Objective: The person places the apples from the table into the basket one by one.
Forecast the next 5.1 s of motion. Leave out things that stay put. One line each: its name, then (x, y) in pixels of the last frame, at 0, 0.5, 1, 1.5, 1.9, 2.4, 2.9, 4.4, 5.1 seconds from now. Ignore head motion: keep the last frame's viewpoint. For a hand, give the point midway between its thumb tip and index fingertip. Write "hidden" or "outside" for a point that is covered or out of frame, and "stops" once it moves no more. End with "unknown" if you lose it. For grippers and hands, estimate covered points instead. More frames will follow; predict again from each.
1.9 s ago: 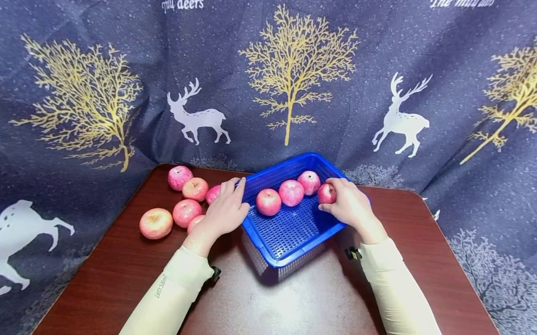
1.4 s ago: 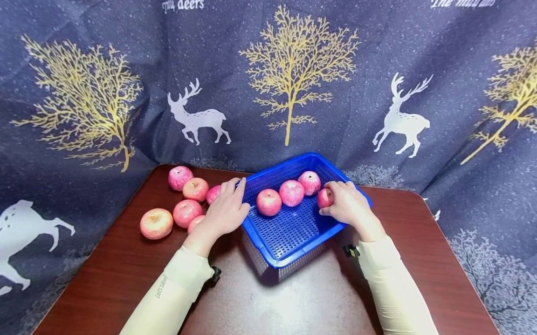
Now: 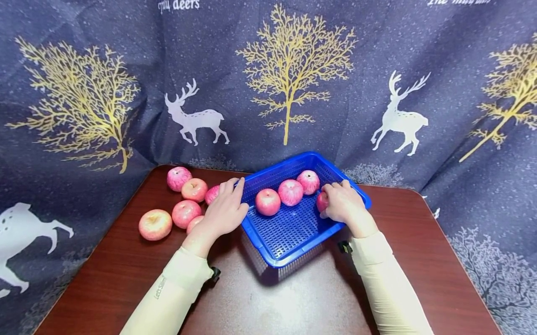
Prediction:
right hand: (321, 202) (322, 202) (323, 203) (321, 202) (325, 192) (335, 180) (350, 170) (346, 182) (346, 182)

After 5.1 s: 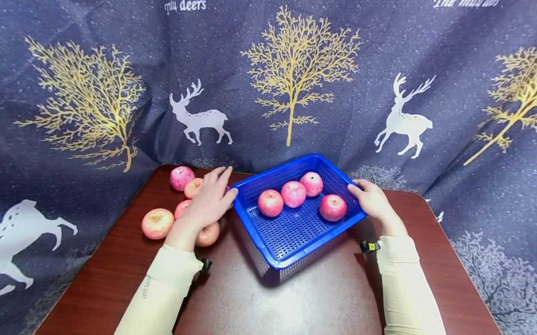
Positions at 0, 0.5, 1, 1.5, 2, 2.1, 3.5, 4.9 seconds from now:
yellow-pink apple: (158, 223) (158, 223) (158, 223) (158, 223) (162, 229) (162, 229) (164, 214) (222, 187)
left hand: (232, 178) (205, 177) (172, 185) (166, 201) (169, 213) (169, 215) (164, 220) (224, 184)

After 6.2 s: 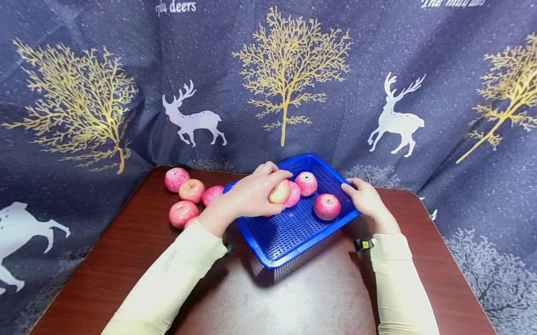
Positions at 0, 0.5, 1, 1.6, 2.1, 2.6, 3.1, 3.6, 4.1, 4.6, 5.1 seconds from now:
yellow-pink apple: (279, 192) (301, 192) (314, 197) (315, 202) (315, 209) (313, 212) (313, 211) (305, 208) stops
left hand: (287, 191) (307, 195) (317, 201) (313, 207) (312, 214) (310, 217) (311, 216) (313, 213) (319, 206) (311, 197) (291, 184)

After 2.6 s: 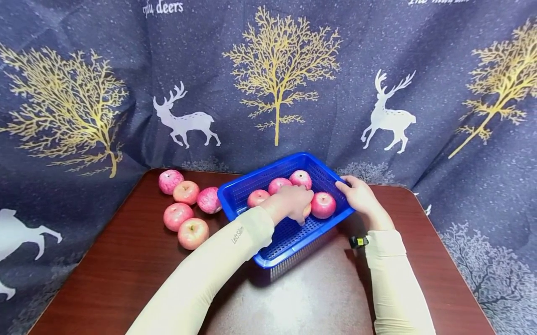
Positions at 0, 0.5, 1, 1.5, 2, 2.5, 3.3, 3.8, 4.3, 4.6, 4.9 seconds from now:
left hand: (304, 215) (305, 215) (307, 211) (313, 205) (305, 196) (284, 184) (238, 182) (219, 196) (208, 203) (200, 211) (202, 214)

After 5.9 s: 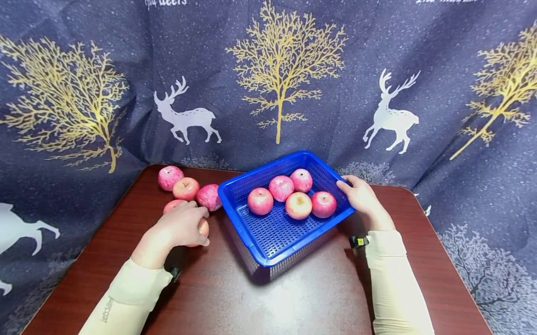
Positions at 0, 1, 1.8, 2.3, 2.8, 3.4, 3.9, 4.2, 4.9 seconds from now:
yellow-pink apple: (200, 230) (202, 232) (205, 233) (205, 224) (202, 219) (214, 205) (228, 200) (238, 199) (263, 206)
left hand: (205, 233) (203, 241) (206, 241) (206, 230) (207, 223) (220, 205) (234, 199) (244, 197) (270, 207)

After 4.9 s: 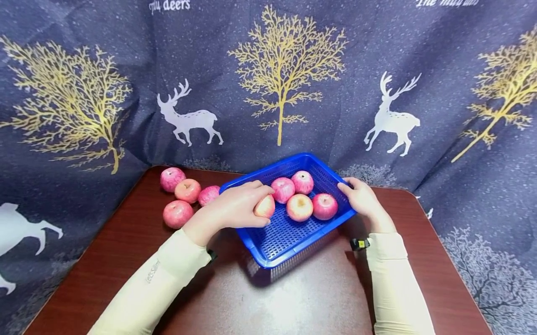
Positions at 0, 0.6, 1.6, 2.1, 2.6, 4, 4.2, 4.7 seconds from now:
yellow-pink apple: (263, 207) (275, 213) (284, 222) (285, 227) (286, 228) (283, 225) stops
left hand: (271, 208) (278, 218) (283, 230) (285, 234) (289, 235) (289, 213) (284, 205) (263, 188)

